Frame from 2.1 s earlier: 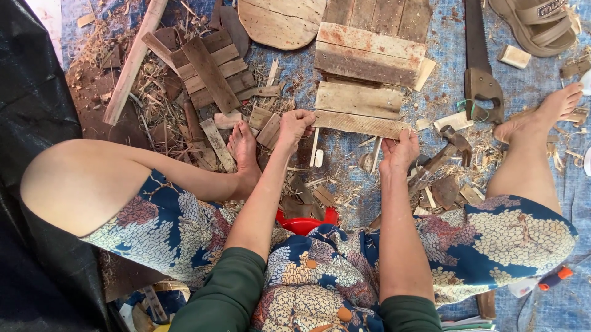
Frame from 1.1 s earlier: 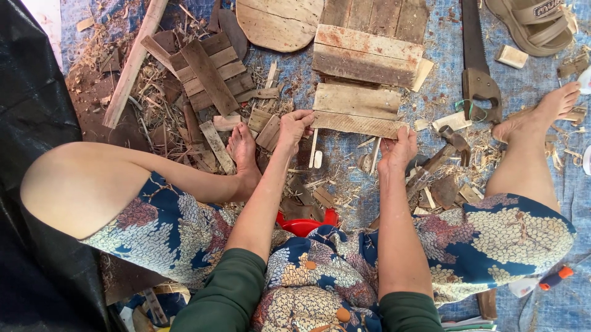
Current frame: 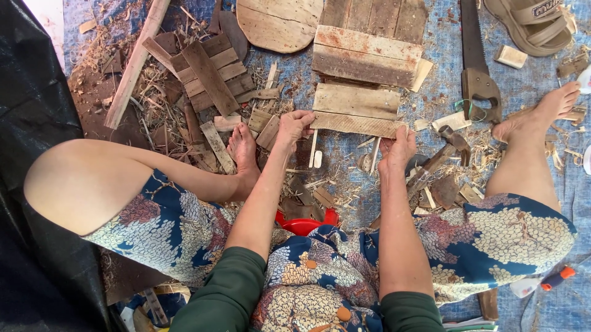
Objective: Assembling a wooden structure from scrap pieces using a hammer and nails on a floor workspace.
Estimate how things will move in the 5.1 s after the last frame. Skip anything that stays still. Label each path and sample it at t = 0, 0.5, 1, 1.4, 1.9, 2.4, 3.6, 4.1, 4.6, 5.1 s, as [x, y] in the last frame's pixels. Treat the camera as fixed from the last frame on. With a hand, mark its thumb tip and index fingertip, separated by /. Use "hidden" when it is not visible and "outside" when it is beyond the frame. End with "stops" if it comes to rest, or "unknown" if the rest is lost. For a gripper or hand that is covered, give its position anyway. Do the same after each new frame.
pale wooden slat: [357, 124] [356, 122] [361, 116] [382, 114] [404, 122] [397, 139] [334, 135] [331, 124] [361, 127] [372, 150]
left hand: [314, 114]/[313, 114] [311, 105]/[313, 104] [314, 102]/[317, 103] [324, 80]/[327, 79] [357, 85]/[378, 75] [373, 127]/[388, 109] [288, 79]/[296, 80] [321, 90]/[348, 115] [356, 85]/[389, 118] [378, 111]/[396, 150]
right hand: [407, 125]/[404, 126] [406, 126]/[405, 119] [406, 117]/[403, 132] [445, 119]/[433, 127] [459, 134]/[445, 140] [419, 136]/[414, 154] [360, 164]/[350, 163] [401, 146]/[390, 149] [441, 171]/[444, 167] [389, 133]/[403, 119]

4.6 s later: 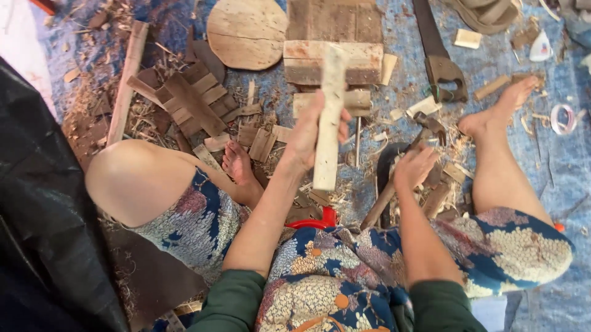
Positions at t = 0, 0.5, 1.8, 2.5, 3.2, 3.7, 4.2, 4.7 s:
pale wooden slat: [330, 117] [343, 136] [335, 152] [332, 100] [308, 47] [310, 28] stops
claw hammer: [394, 183] [394, 183] [394, 183] [394, 183] [393, 170] [414, 131] [369, 108] [359, 109]
left hand: [317, 80]/[353, 105] [339, 98]/[364, 132] [322, 117]/[358, 148] [309, 107]/[339, 117] [304, 4]/outside outside/[317, 6] [327, 6]/[318, 9] [326, 7]/[315, 9]
right hand: [418, 150]/[419, 146] [355, 118]/[364, 103] [343, 132]/[348, 103] [366, 119]/[366, 106] [390, 161]/[409, 158] [395, 135]/[410, 131] [364, 104]/[377, 95] [358, 106]/[366, 94]

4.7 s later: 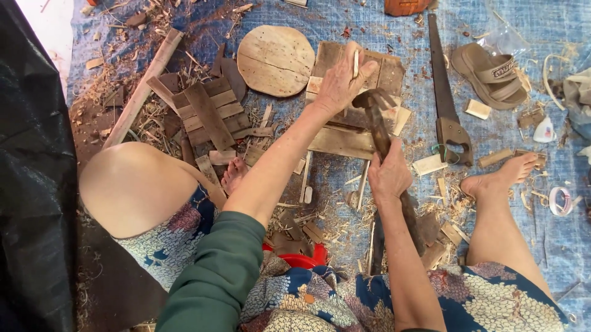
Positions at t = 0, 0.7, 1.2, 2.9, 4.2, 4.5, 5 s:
pale wooden slat: [354, 76] [356, 79] [343, 102] [328, 132] [340, 121] [324, 137] [320, 150]
claw hammer: [388, 157] [399, 145] [406, 192] [435, 179] [442, 154] [451, 164] [483, 187]
left hand: [373, 63]/[360, 62] [377, 64]/[366, 60] [301, 51]/[323, 85] [324, 95]/[335, 106] [345, 103]/[350, 121] [317, 116]/[327, 133] [320, 118]/[323, 128]
right hand: [379, 153]/[389, 144] [386, 143]/[403, 125] [401, 186]/[407, 187] [433, 169]/[450, 169] [489, 128]/[475, 131] [487, 138]/[476, 151] [561, 175]/[541, 195]

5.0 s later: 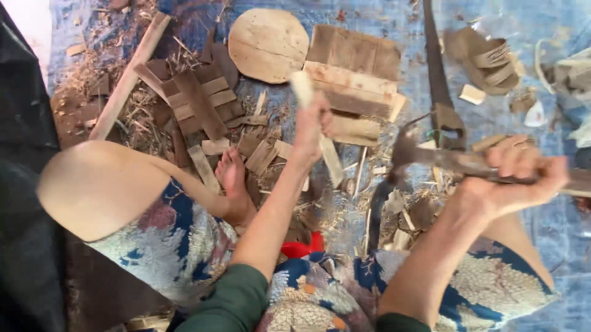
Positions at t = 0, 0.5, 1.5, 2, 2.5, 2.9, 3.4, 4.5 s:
pale wooden slat: [318, 129] [377, 133] [340, 135] [352, 150] [343, 146] [331, 119] [325, 115] [335, 115]
claw hammer: [485, 168] [489, 176] [385, 179] [401, 184] stops
left hand: [318, 96]/[322, 107] [396, 133]/[392, 140] [360, 111]/[357, 113] [378, 130]/[375, 134] [349, 105]/[359, 117] [313, 87]/[338, 90] [290, 80]/[315, 88] [320, 92]/[337, 94]
right hand: [565, 156]/[542, 176] [552, 165]/[536, 179] [372, 174]/[375, 178] [390, 130]/[388, 122] [410, 130]/[406, 141] [404, 130]/[399, 136] [402, 122]/[401, 126] [381, 130]/[388, 123]

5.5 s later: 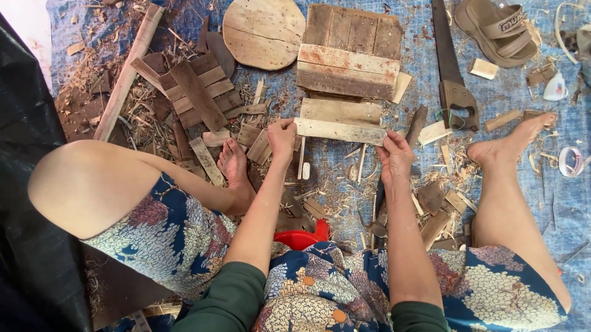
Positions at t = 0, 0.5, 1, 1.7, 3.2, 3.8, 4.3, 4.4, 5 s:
left hand: [295, 127]/[296, 121] [297, 134]/[295, 128] [298, 130]/[295, 123] [298, 128]/[295, 123] [304, 123]/[300, 124] [320, 147]/[303, 127] [312, 142]/[304, 126] stops
right hand: [387, 135]/[391, 131] [393, 133]/[395, 129] [392, 137]/[395, 133] [388, 130]/[386, 124] [371, 125]/[382, 124] [338, 173]/[363, 155] [350, 172]/[357, 158] [350, 171]/[358, 158] [345, 162]/[372, 144]

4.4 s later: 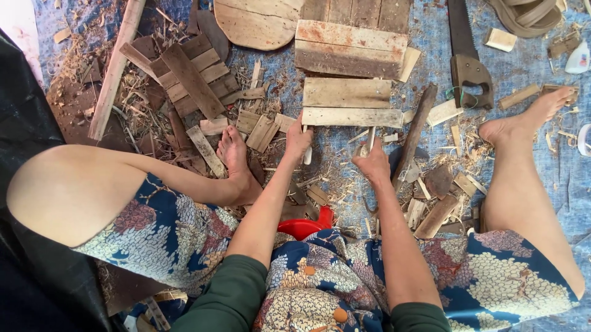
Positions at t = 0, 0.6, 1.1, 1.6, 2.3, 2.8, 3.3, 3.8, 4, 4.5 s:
pale wooden slat: [352, 117] [352, 117] [347, 119] [349, 119] [387, 80] [393, 86] [409, 112] stops
dark slatted panel with crosspiece: [193, 77] [193, 77] [187, 82] [187, 55] [194, 47] [251, 17] [343, 74] [331, 66] [342, 61] [341, 65]
wooden frame of boards on two thin rails: [347, 93] [334, 96] stops
left hand: [312, 127]/[305, 110] [315, 127]/[291, 105] [223, 108]/[185, 91] [220, 89]/[204, 81] [232, 87]/[210, 67] [279, 103]/[260, 56] [321, 127]/[320, 78] [373, 104]/[320, 41] [359, 106]/[341, 61] [354, 131]/[326, 76]
right hand: [353, 157]/[361, 143] [347, 148]/[376, 128] [381, 123]/[385, 129] [390, 118]/[390, 123] [416, 111]/[411, 115] [405, 117]/[396, 117] [335, 111]/[340, 99] [343, 126]/[345, 115] [347, 126]/[352, 99] [364, 115]/[365, 91]

